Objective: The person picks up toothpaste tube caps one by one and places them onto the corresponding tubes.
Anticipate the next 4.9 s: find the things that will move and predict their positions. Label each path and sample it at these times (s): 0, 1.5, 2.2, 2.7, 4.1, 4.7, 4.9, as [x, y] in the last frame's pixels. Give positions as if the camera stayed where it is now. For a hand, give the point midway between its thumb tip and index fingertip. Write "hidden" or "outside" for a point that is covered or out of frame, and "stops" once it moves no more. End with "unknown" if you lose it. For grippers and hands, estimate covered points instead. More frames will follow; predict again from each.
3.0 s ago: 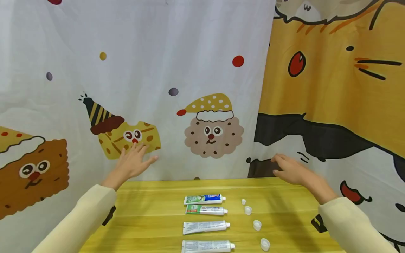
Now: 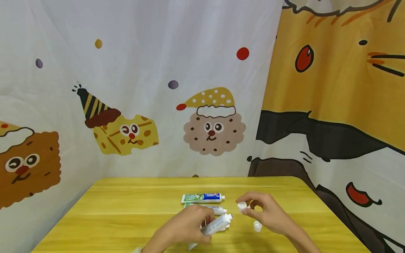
large white cap: [242, 206] [233, 217] [235, 220] stops
right hand: [239, 208] [234, 217] [234, 223] [234, 218] [234, 223] stops

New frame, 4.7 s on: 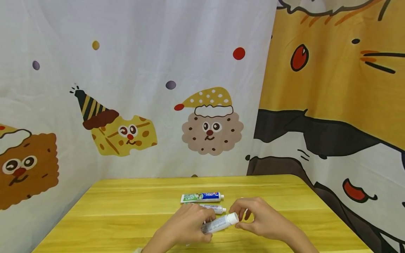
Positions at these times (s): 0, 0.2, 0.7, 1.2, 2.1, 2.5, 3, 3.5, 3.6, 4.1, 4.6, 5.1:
large silver-white toothpaste tube: [209, 228] [209, 228] [209, 227] [209, 229] [210, 228] [210, 228] [210, 228] [212, 229] [212, 229] [208, 243] [207, 247] [204, 247]
large white cap: [234, 219] [234, 218] [233, 218] [234, 219] [234, 219] [234, 218] [234, 217] [234, 217] [234, 218] [232, 240] [230, 247] [231, 247]
left hand: [214, 232] [214, 232] [214, 231] [215, 232] [216, 232] [216, 232] [216, 231] [218, 234] [217, 234] [210, 248] outside [212, 241]
right hand: [232, 223] [233, 223] [231, 223] [231, 222] [232, 223] [233, 223] [233, 224] [235, 223] [235, 220] [236, 209] [236, 212] [239, 208]

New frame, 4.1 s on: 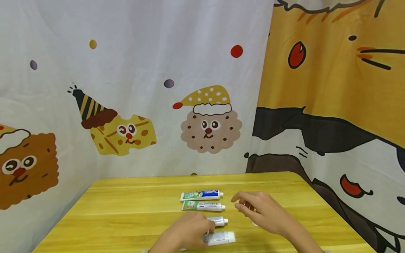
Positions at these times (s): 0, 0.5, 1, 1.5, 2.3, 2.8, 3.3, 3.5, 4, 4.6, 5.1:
medium silver-white toothpaste tube: [211, 221] [211, 221] [211, 221] [211, 221] [205, 222] [205, 222] [204, 223] [204, 220] [206, 216] [206, 212] [204, 209]
medium white cap: [255, 223] [255, 223] [255, 223] [255, 223] [256, 221] [255, 221] [254, 222] [251, 220] [244, 205] [234, 194] [231, 196]
left hand: [210, 244] [206, 250] [212, 238] [208, 221] [206, 228] [202, 228] [200, 228] [200, 227] [206, 222] [206, 219] [207, 217]
right hand: [235, 206] [235, 208] [238, 204] [241, 212] [253, 221] [257, 225] [255, 225] [252, 223] [241, 211] [232, 196] [231, 196]

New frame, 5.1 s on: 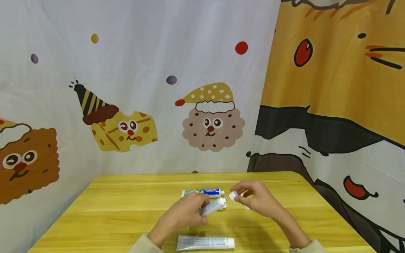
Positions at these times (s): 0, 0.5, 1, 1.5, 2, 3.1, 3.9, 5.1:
medium white cap: [234, 196] [229, 199] [228, 201] stops
right hand: [233, 196] [230, 201] [228, 203] [229, 200] [231, 199] [228, 204] stops

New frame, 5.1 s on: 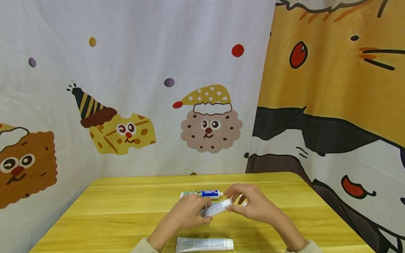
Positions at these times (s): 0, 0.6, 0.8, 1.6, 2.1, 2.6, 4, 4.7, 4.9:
medium white cap: [228, 204] [228, 202] [229, 202] [228, 203] [228, 203] [228, 203] [229, 202] [228, 211] [228, 217]
left hand: [212, 216] [212, 215] [212, 215] [212, 215] [212, 215] [211, 215] [213, 216] [210, 219] [209, 224]
right hand: [226, 203] [226, 206] [226, 206] [226, 206] [227, 207] [227, 208] [229, 206] [232, 196] [234, 196]

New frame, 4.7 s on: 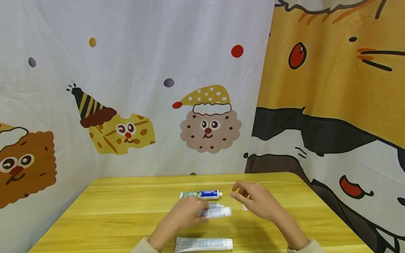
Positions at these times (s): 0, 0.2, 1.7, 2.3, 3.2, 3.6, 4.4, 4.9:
medium silver-white toothpaste tube: [206, 214] [207, 218] [204, 224] stops
medium white cap: [227, 211] [228, 216] [228, 223] stops
green and white toothpaste tube: [211, 205] [211, 205] [211, 205] [205, 206] [206, 207] [206, 208] [203, 196] [204, 198]
small white cap: [245, 207] [245, 207] [245, 207] [245, 206] [245, 206] [243, 204] [234, 185] [230, 183]
left hand: [209, 219] [208, 224] [207, 217] [206, 208] [203, 208] [204, 212] [205, 201] [207, 203]
right hand: [232, 196] [233, 196] [238, 194] [239, 202] [247, 210] [246, 207] [233, 188] [229, 184]

